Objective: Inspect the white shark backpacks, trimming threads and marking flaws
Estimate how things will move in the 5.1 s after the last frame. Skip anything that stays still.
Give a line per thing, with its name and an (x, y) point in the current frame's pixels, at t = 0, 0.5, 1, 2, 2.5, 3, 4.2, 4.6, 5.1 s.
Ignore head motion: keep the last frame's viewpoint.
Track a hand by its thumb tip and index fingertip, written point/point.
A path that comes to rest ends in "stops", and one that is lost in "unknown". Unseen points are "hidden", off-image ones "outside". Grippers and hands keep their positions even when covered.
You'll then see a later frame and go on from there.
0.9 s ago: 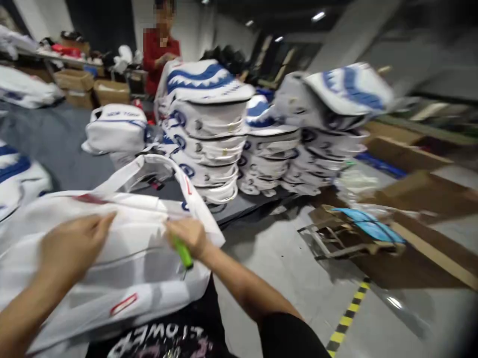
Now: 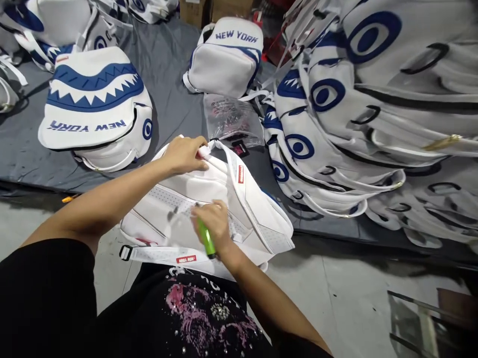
white shark backpack: (205, 209) (210, 216) (213, 218) (206, 212) (210, 209) (215, 209) (207, 212) (210, 208) (210, 207)
green marker pen: (205, 237) (208, 220) (217, 225) (218, 185) (216, 183) (215, 183) (224, 198) (218, 197) (216, 195)
left hand: (249, 165)/(249, 146) (242, 171)/(251, 156) (240, 182)/(258, 154) (242, 172)/(253, 152) (245, 182)/(255, 152) (247, 179)/(256, 153) (241, 174)/(254, 155) stops
right hand: (243, 210)/(236, 202) (237, 199)/(233, 189) (243, 206)/(240, 194) (254, 171)/(256, 164) (259, 172)/(257, 166) (260, 172)/(255, 165) (250, 196)/(244, 191) (246, 192)/(242, 188) (244, 190)/(241, 188)

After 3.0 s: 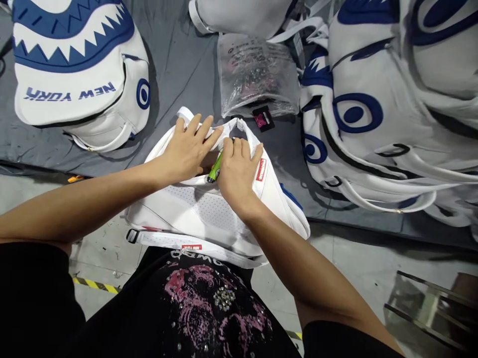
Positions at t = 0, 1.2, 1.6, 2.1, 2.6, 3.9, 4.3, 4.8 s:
green marker pen: (216, 167) (226, 185) (219, 184) (216, 182) (219, 186) (221, 186) (213, 184) (217, 185)
left hand: (254, 162)/(266, 127) (247, 156)/(263, 130) (249, 158)/(265, 129) (246, 156)/(265, 129) (242, 151)/(263, 128) (253, 163)/(267, 128) (242, 154)/(264, 128) (241, 151)/(262, 128)
right hand: (270, 153)/(265, 142) (257, 184)/(249, 177) (252, 179)/(247, 173) stops

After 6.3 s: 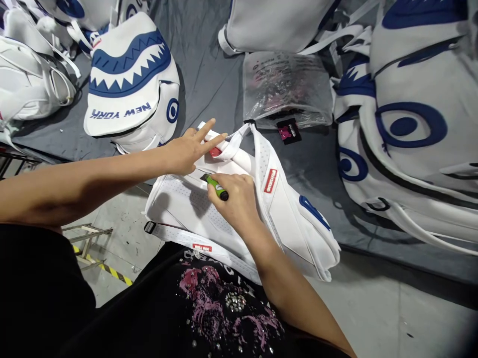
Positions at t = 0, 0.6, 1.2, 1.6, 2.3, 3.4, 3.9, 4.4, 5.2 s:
white shark backpack: (239, 206) (239, 206) (234, 204) (232, 204) (233, 202) (232, 200) (231, 199) (234, 195) (230, 197)
green marker pen: (216, 186) (208, 183) (213, 187) (217, 187) (216, 184) (222, 183) (218, 181) (215, 178) (209, 177)
right hand: (253, 186)/(250, 183) (243, 181)/(238, 174) (244, 180)/(241, 174) (247, 181)/(245, 175) (247, 183)/(237, 175) (251, 182)/(249, 176) (246, 182)/(243, 175) stops

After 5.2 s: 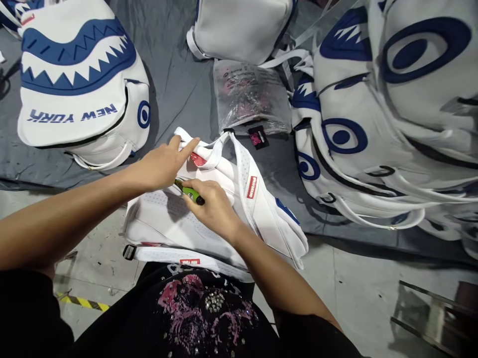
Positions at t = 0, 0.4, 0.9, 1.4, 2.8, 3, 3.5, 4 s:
white shark backpack: (215, 211) (211, 213) (211, 206) (211, 209) (178, 245) (178, 245) (186, 230) (181, 229)
green marker pen: (190, 193) (224, 193) (259, 163) (274, 149) (240, 188) (217, 223) (226, 190) (235, 191)
black and pink tag: (258, 137) (258, 137) (258, 137) (248, 125) (140, 215) (147, 207) (158, 196) (161, 197)
left hand: (214, 170)/(240, 140) (216, 170)/(240, 141) (217, 169)/(238, 141) (216, 170)/(238, 142) (245, 189)/(248, 192) (240, 196)/(246, 201) (205, 195)/(192, 172) (207, 195)/(196, 172)
right hand: (230, 195)/(225, 189) (261, 186)/(253, 182) (301, 147)/(302, 144) (304, 139)/(299, 140) (281, 180)/(281, 180) (267, 203)/(254, 197) (270, 186)/(259, 185) (241, 190)/(240, 195)

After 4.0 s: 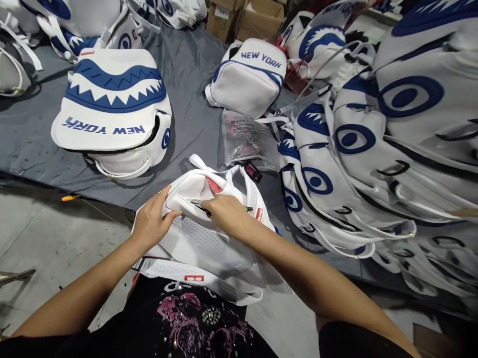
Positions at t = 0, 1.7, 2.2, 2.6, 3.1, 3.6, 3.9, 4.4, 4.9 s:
white shark backpack: (205, 237) hidden (256, 28) (245, 22) stops
white shark backpack: (114, 111) (114, 111) (114, 111) (95, 121) (86, 117) (158, 198) (174, 190) (205, 198) (207, 196)
green marker pen: (245, 209) (367, 26) (289, 179) (268, 220) (255, 247) (204, 228) (230, 214) (266, 195) (258, 202)
right hand: (252, 209)/(248, 213) (389, 97)/(372, 55) unknown

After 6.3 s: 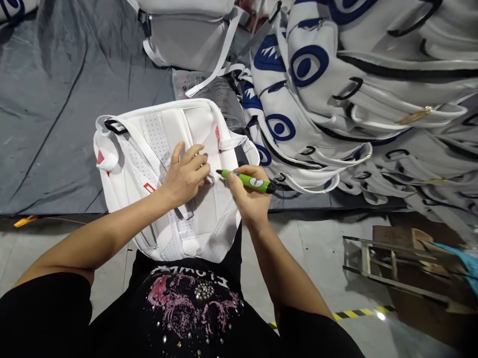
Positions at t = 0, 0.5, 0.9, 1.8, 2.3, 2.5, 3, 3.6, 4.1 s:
white shark backpack: (170, 181) (171, 178) (172, 177) (173, 173) (175, 169) (176, 168) (176, 168) (177, 167) (176, 177)
green marker pen: (248, 181) (245, 182) (240, 179) (250, 172) (233, 160) (242, 156) (244, 157) (246, 156) (239, 164)
right hand: (271, 174)/(276, 173) (267, 172)/(267, 179) (261, 171)/(262, 177) (268, 164)/(268, 174) (247, 161)/(264, 174) (249, 157)/(267, 172) (252, 159)/(265, 171) (253, 157)/(267, 171) (257, 159)/(269, 177)

